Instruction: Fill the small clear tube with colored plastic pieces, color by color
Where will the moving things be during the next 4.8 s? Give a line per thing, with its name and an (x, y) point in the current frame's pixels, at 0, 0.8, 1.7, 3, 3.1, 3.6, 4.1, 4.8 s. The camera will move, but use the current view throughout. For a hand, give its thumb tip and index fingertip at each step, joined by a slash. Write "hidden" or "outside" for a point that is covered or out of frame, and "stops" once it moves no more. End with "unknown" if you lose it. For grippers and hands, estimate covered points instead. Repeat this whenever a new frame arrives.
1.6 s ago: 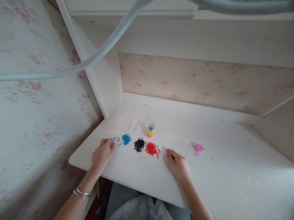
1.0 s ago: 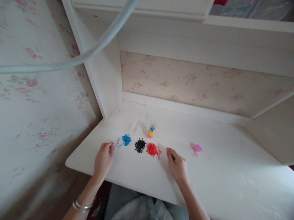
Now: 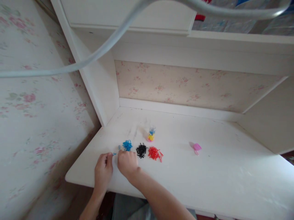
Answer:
blue plastic clip: (114, 154) (115, 154) (115, 153) (124, 152) (129, 147) (154, 125) (154, 126) hidden
left hand: (111, 155)/(112, 156) (113, 154)/(114, 155) (113, 154)/(112, 154) (125, 152)/(124, 153) (132, 147)/(131, 148) (153, 122)/(153, 123) (154, 124)/(155, 125) (130, 151)/(131, 149)
right hand: (122, 157)/(121, 157) (158, 126)/(156, 126) (168, 142)/(165, 142) (169, 156)/(165, 157) stops

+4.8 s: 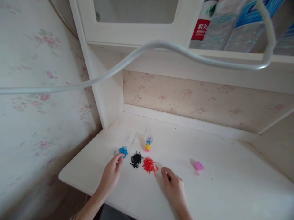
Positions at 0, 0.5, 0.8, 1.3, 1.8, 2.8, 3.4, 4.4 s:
blue plastic clip: (115, 153) (115, 153) (117, 152) (121, 151) (153, 136) hidden hidden hidden
blue plastic clip: hidden hidden hidden hidden hidden hidden (119, 158) (150, 133)
left hand: (123, 158)/(124, 156) (105, 163)/(107, 162) (105, 162)/(106, 161) (114, 164)/(116, 162) (120, 160)/(121, 159) (118, 158)/(119, 156) (117, 157)/(118, 156) (149, 134)/(149, 133)
right hand: (163, 170)/(160, 171) (118, 164)/(118, 164) (116, 157)/(115, 155) (125, 151)/(123, 152) (154, 137)/(153, 138) (166, 172)/(165, 173) (163, 178)/(160, 181) (164, 175)/(161, 179)

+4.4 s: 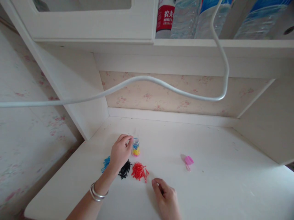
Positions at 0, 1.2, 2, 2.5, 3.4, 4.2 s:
blue plastic clip: hidden hidden (100, 168) (114, 176) (110, 185) (136, 139)
left hand: (132, 139)/(134, 138) (108, 173)/(107, 173) (99, 170)/(99, 168) (111, 182)/(114, 178) (108, 185)/(110, 182) (105, 178)/(106, 172)
right hand: (154, 182)/(151, 185) (153, 185)/(151, 188) (152, 185)/(152, 187) (121, 186)/(121, 181) (109, 188)/(107, 193) (139, 140)/(138, 139)

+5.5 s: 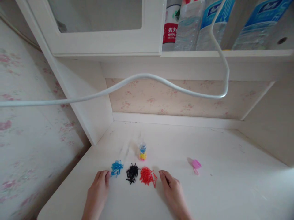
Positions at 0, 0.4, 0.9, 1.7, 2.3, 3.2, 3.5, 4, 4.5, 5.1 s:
blue plastic clip: (112, 174) (113, 165) (139, 146) hidden hidden hidden hidden hidden hidden hidden
blue plastic clip: hidden hidden hidden hidden hidden hidden (119, 167) (141, 149) (142, 143) hidden
left hand: (108, 173)/(109, 173) (111, 164)/(112, 165) (136, 146)/(136, 146) (132, 150)/(132, 149) (106, 182)/(107, 177) (105, 179)/(107, 178) stops
right hand: (161, 172)/(157, 174) (160, 175)/(156, 176) (161, 175)/(156, 175) (161, 174)/(157, 171) (139, 184)/(137, 187) (120, 176)/(118, 177) (122, 169)/(122, 171) (143, 150)/(142, 151) (145, 144)/(143, 144) (150, 147)/(148, 149)

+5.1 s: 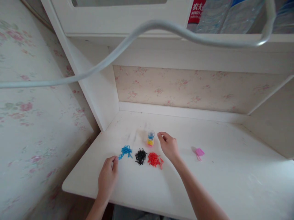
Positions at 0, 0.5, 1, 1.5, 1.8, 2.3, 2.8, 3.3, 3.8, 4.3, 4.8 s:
blue plastic clip: (120, 157) (145, 136) (153, 132) hidden hidden hidden hidden hidden hidden hidden hidden
blue plastic clip: hidden hidden hidden hidden hidden (130, 156) (141, 142) (153, 128) hidden hidden hidden
blue plastic clip: hidden hidden hidden hidden hidden (121, 157) (120, 156) (118, 159) (118, 158) (120, 155) (150, 132)
left hand: (117, 159)/(117, 158) (141, 136)/(143, 137) (151, 131)/(152, 132) (147, 133)/(149, 132) (127, 154)/(128, 153) (119, 162)/(120, 160) (117, 161)/(118, 161) (114, 160)/(115, 160) (113, 159)/(114, 160) (118, 155)/(118, 155) (148, 131)/(149, 131)
right hand: (160, 135)/(157, 136) (165, 161)/(162, 163) (166, 161)/(162, 163) (166, 161)/(162, 163) (165, 162)/(161, 163) (134, 161)/(134, 162) (136, 156)/(133, 157) (154, 128)/(153, 129) (154, 130)/(152, 132) (168, 154)/(166, 155) (167, 161)/(163, 163)

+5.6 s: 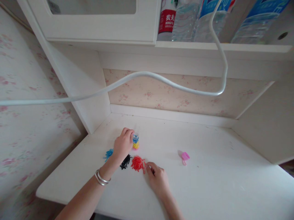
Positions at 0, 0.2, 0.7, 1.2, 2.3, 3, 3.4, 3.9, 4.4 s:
blue plastic clip: hidden hidden hidden hidden hidden (131, 139) (134, 133) hidden hidden
blue plastic clip: hidden hidden hidden hidden (102, 157) (103, 158) (103, 158) (103, 158) (117, 146)
left hand: (133, 133)/(134, 133) (132, 134)/(134, 133) (109, 152)/(110, 149) (104, 163)/(104, 162) (97, 160)/(99, 162) (97, 161)/(99, 162) (98, 161)/(100, 162) (99, 161)/(100, 162) (112, 147)/(114, 147)
right hand: (149, 166)/(145, 166) (149, 166)/(145, 166) (148, 166)/(145, 167) (147, 166)/(145, 167) (114, 160)/(112, 162) (133, 139)/(132, 141) (137, 133)/(137, 135) (138, 134)/(137, 135) (152, 164)/(151, 164)

